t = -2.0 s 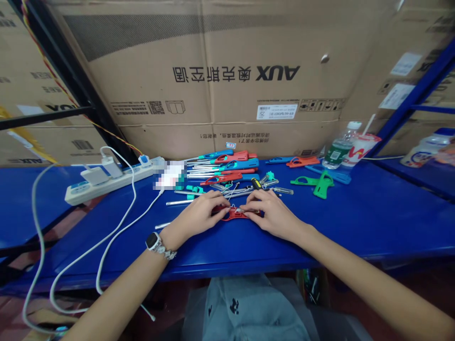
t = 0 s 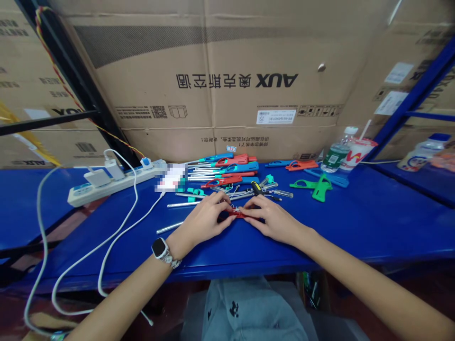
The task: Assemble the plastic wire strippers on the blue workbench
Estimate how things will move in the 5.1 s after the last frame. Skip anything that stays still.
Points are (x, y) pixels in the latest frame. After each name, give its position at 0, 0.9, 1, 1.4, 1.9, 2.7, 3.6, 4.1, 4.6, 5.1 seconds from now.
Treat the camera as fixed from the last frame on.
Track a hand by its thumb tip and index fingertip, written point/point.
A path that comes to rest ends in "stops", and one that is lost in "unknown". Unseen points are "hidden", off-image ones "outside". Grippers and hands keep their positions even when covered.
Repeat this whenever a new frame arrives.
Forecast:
silver metal tube with wire: (169, 227) (165, 229) (165, 229) (166, 229) (209, 216) (203, 210) (187, 211) (176, 211) (174, 219) (173, 222)
left hand: (235, 216)/(234, 215) (229, 206)/(231, 210) (228, 204)/(230, 208) (231, 203)/(231, 209) (216, 216)/(224, 207) (205, 211)/(215, 210) (225, 214)/(227, 207) (232, 221)/(226, 208) (231, 219)/(229, 209) (229, 209)/(231, 210)
right hand: (245, 219)/(235, 214) (246, 219)/(235, 214) (246, 218)/(235, 213) (246, 218)/(236, 213) (247, 219)/(236, 213) (247, 212)/(236, 212) (246, 211)/(238, 212) (231, 206)/(231, 207) (235, 206)/(237, 209) (242, 207)/(240, 209)

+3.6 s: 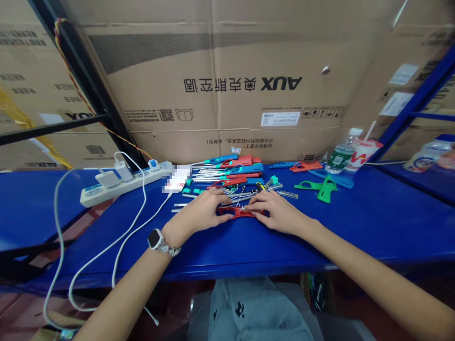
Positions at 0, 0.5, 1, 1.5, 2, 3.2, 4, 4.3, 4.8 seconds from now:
silver metal tube with wire: (194, 211) (184, 211) (182, 219) (182, 222) (184, 221) (178, 220) (181, 219) stops
left hand: (232, 215)/(234, 208) (238, 221)/(232, 209) (238, 220)/(235, 210) (235, 210)/(238, 211) (238, 219)/(237, 214) (235, 209)/(232, 213) (243, 219)/(238, 205) (242, 221)/(239, 210) (242, 220)/(242, 212)
right hand: (252, 212)/(244, 213) (237, 207)/(237, 208) (241, 207)/(243, 210) (248, 208)/(246, 210) (251, 212)/(249, 214) (251, 203)/(244, 201) (244, 209)/(239, 208) (249, 209)/(244, 209) (244, 209)/(244, 212)

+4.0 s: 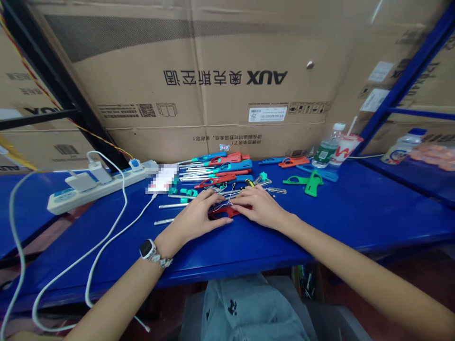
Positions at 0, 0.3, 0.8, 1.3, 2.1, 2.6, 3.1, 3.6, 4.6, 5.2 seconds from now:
left hand: (231, 218)/(227, 203) (230, 219)/(228, 208) (231, 219)/(231, 210) (231, 218)/(229, 210) (228, 217)/(225, 208) (228, 214)/(225, 207) (222, 205)/(224, 207) (224, 206)/(228, 209) (229, 213)/(231, 205) (224, 207)/(227, 206)
right hand: (232, 207)/(228, 206) (237, 207)/(232, 207) (232, 208)/(232, 210) (238, 205)/(238, 208) (239, 201)/(238, 202) (238, 209)/(231, 205) (236, 210)/(231, 209) (231, 209)/(229, 205) (235, 204)/(236, 207) (238, 203)/(239, 207)

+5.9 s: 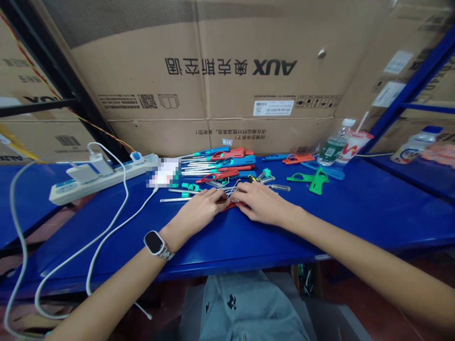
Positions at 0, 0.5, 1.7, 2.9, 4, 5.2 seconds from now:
left hand: (224, 205)/(229, 204) (224, 205)/(230, 205) (223, 206)/(233, 204) (225, 205)/(234, 203) (233, 217)/(233, 208) (230, 210)/(236, 205)

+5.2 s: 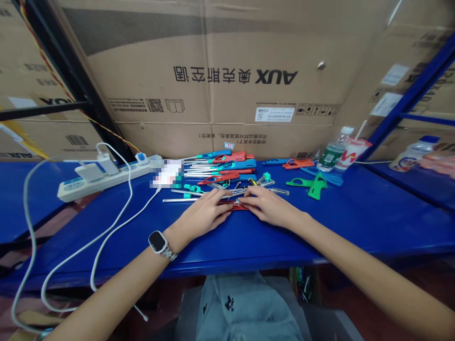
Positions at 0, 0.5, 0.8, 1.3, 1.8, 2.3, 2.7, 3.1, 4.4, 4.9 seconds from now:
silver metal tube with wire: hidden hidden hidden (201, 205) (202, 205) (203, 207) (202, 209) (158, 218) (163, 215) (192, 207)
left hand: (231, 212)/(237, 208) (231, 213)/(237, 209) (230, 212)/(231, 204) (212, 209)/(218, 203) (205, 205)/(214, 205) (204, 206)/(214, 206) (204, 208)/(212, 210) (206, 207)/(212, 211) (204, 210)/(215, 203) (185, 181)/(194, 181)
right hand: (244, 205)/(237, 204) (245, 206)/(236, 207) (248, 207)/(236, 207) (245, 209)/(236, 206) (246, 209)/(235, 206) (245, 209)/(235, 205) (245, 209)/(235, 206) (244, 208)/(235, 206) (245, 209)/(236, 205) (237, 194)/(232, 196)

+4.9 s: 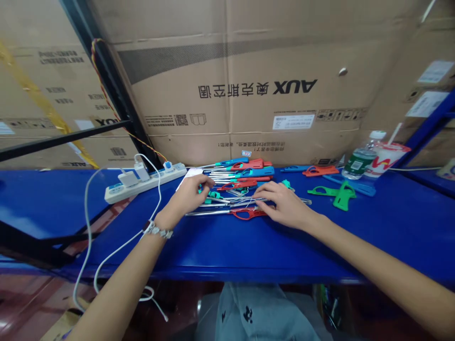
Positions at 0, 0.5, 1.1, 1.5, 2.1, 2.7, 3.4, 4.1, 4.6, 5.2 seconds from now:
left hand: (206, 187)/(215, 187) (204, 189)/(213, 189) (228, 197)/(227, 181) (236, 198)/(240, 187) (229, 186)/(231, 186) (227, 187)/(228, 189) (230, 198)/(230, 199) (234, 186)/(235, 184) (246, 201)/(249, 197) (234, 201)/(240, 194)
right hand: (256, 201)/(251, 203) (218, 194)/(218, 192) (228, 181)/(228, 185) (237, 185)/(240, 191) (249, 188)/(244, 187) (244, 189)/(241, 189) (269, 193)/(264, 195) (260, 187)/(257, 191) (256, 201)/(253, 201) (258, 204)/(255, 204)

